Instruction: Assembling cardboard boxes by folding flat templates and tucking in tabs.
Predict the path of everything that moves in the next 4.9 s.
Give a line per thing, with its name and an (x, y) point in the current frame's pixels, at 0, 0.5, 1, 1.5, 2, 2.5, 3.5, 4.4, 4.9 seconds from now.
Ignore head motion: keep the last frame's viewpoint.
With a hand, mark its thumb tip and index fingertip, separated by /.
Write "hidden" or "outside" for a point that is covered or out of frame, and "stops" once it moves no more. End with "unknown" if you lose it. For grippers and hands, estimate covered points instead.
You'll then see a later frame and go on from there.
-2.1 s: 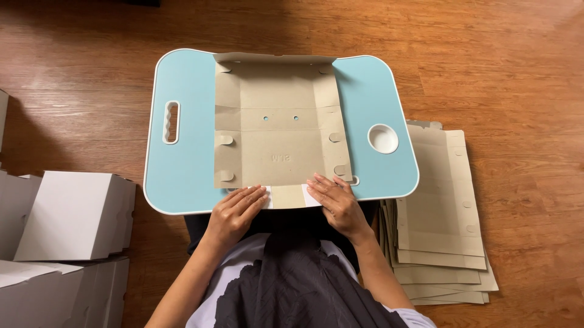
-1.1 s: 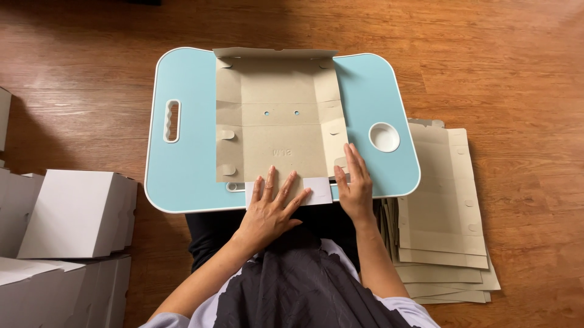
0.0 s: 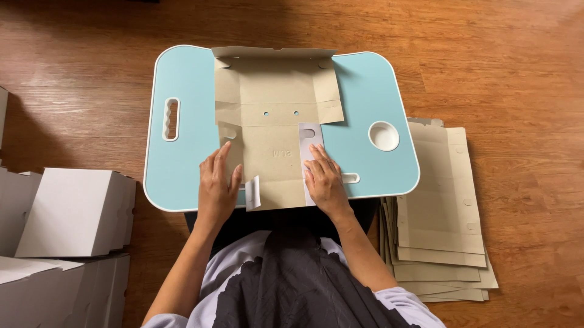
left hand: (241, 167)/(229, 144) (286, 179)/(278, 157) (307, 194)/(305, 164) (307, 195)/(304, 165) (281, 163)/(269, 128) (243, 123)/(216, 94) (301, 136)/(303, 115) (303, 146)/(300, 124) (231, 97)/(230, 81)
right hand: (306, 171)/(305, 165) (306, 172)/(305, 165) (331, 145)/(329, 134) (305, 125)/(303, 103) (302, 124)/(297, 118) (302, 125)/(297, 118) (303, 123)/(304, 111) (291, 101)/(292, 88) (301, 104)/(294, 97)

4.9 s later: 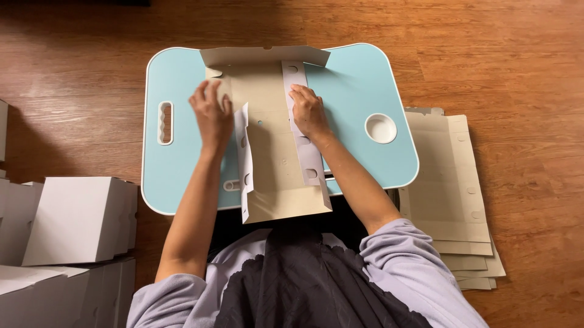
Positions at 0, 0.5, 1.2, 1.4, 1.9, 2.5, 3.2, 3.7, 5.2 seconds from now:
left hand: (226, 98)/(223, 83) (223, 98)/(214, 71) (233, 98)/(242, 94) (235, 93)/(240, 96) (236, 93)/(240, 90) (233, 93)/(238, 82) (244, 91)/(224, 61) (243, 91)/(235, 58) (260, 75)/(241, 55)
right hand: (296, 101)/(289, 95) (284, 81)/(281, 78) (278, 78)/(279, 60) (277, 82)/(276, 63) (268, 84)/(278, 63) (285, 81)/(314, 45) (289, 80)/(283, 62) (289, 79)/(283, 63) (278, 66)/(285, 56)

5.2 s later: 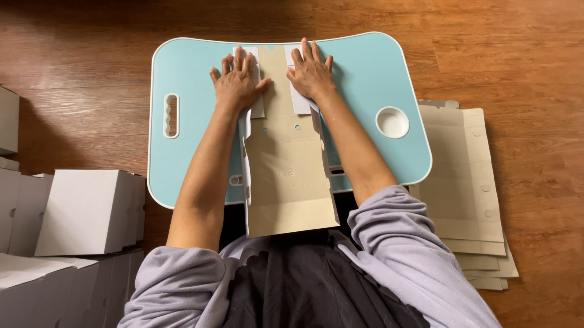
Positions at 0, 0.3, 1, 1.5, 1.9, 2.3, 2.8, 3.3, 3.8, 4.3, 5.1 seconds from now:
white and tan cardboard box template: (283, 137) (283, 137) (283, 138) (283, 138) (283, 133) (285, 130) (285, 122) (287, 119) (285, 121) (283, 124) (280, 126)
left hand: (269, 79)/(250, 57) (271, 78)/(251, 62) (273, 74)/(246, 47) (274, 75)/(242, 46) (271, 71)/(239, 44) (260, 58)/(237, 37) (251, 154)/(239, 126) (283, 193)/(264, 157) (285, 194)/(264, 157) (273, 213)/(254, 188) (252, 195)/(255, 190)
right hand: (289, 69)/(296, 58) (286, 68)/(295, 47) (288, 65)/(298, 48) (303, 64)/(306, 70) (313, 74)/(313, 60) (296, 108)/(300, 86) (296, 103)/(305, 81) (317, 94)/(319, 74) (314, 209)/(323, 177) (314, 208)/(320, 181) (315, 192)/(317, 184)

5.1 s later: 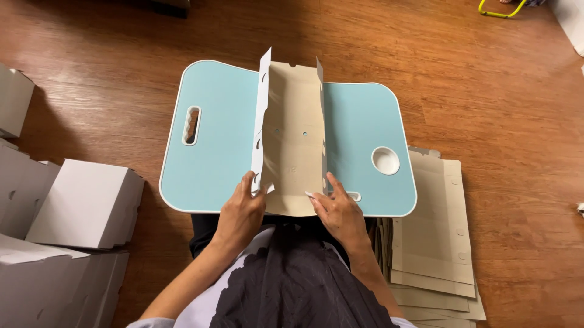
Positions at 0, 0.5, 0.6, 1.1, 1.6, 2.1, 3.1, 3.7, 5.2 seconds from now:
white and tan cardboard box template: (290, 139) (285, 148) (287, 148) (282, 144) (278, 139) (278, 138) (291, 135) (297, 137) (289, 142)
left hand: (258, 196)/(261, 192) (242, 194)/(248, 175) (242, 192)/(247, 169) (315, 207)/(311, 203) (308, 197)/(309, 194) (306, 196)/(307, 193) (264, 174)/(270, 161) (266, 181)/(262, 165) (258, 142)/(257, 136)
right hand: (313, 202)/(315, 196) (327, 191)/(332, 201) (328, 190)/(330, 192) (317, 186)/(318, 186) (315, 191)/(317, 178) (314, 187)/(320, 183) (318, 184)/(321, 173) (281, 192)/(284, 172) (351, 152)/(348, 148)

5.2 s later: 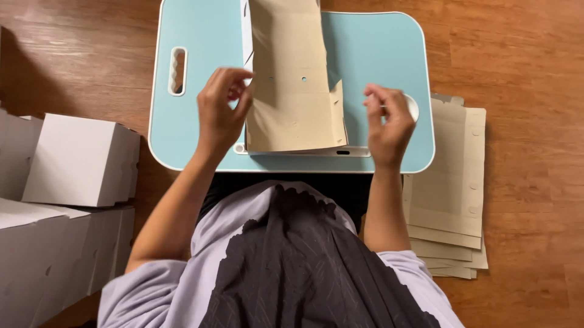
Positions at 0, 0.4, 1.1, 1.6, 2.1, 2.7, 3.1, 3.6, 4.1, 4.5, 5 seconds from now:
white and tan cardboard box template: (288, 84) (286, 78) (279, 75) (279, 74) (277, 73) (274, 74) (299, 69) (311, 74) (308, 71) (314, 74) (312, 75)
left hand: (252, 84)/(250, 76) (329, 50)/(316, 51) (309, 90)/(314, 85) (310, 92)/(317, 84) (317, 101)/(322, 89) (225, 70)/(211, 62) (249, 85)/(242, 66) (269, 88)/(263, 72) (268, 88)/(259, 75) (262, 80)/(258, 70) (248, 73)/(243, 63)
right hand: (364, 95)/(360, 90) (338, 87)/(344, 102) (332, 85)/(334, 93) (329, 80)/(333, 93) (332, 74)/(327, 81) (285, 66)/(280, 61) (274, 82)/(270, 72) (288, 94)/(284, 77) (281, 99)/(278, 80) (277, 97)/(274, 84) (287, 92)/(284, 80)

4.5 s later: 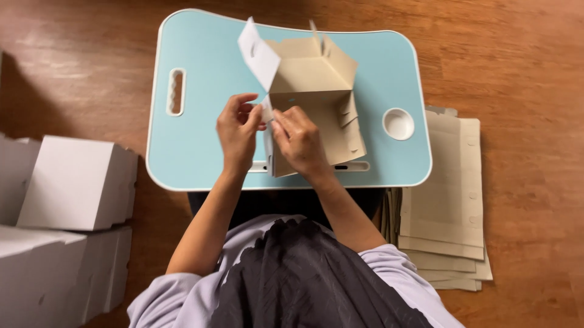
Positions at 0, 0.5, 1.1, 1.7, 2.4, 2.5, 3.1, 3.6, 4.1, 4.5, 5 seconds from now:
white and tan cardboard box template: (308, 100) (307, 101) (303, 102) (307, 95) (289, 111) (283, 113) (280, 95) (274, 98) (273, 106) (267, 104) (268, 102)
left hand: (258, 106)/(254, 97) (245, 99)/(240, 91) (274, 65)/(254, 46) (263, 72)/(255, 72) (346, 144)/(332, 130) (337, 135)/(334, 133) (316, 106)/(322, 102) (319, 113)/(325, 108) (323, 116)/(327, 114) (319, 117)/(323, 116) (322, 122)/(331, 118)
right hand: (273, 123)/(270, 110) (283, 117)/(280, 106) (349, 59)/(361, 47) (345, 99)/(391, 42) (311, 130)/(347, 90) (313, 134)/(347, 98) (335, 113)/(335, 110) (333, 114)/(332, 112) (337, 116)/(334, 114) (330, 118)/(330, 115) (327, 124)/(333, 116)

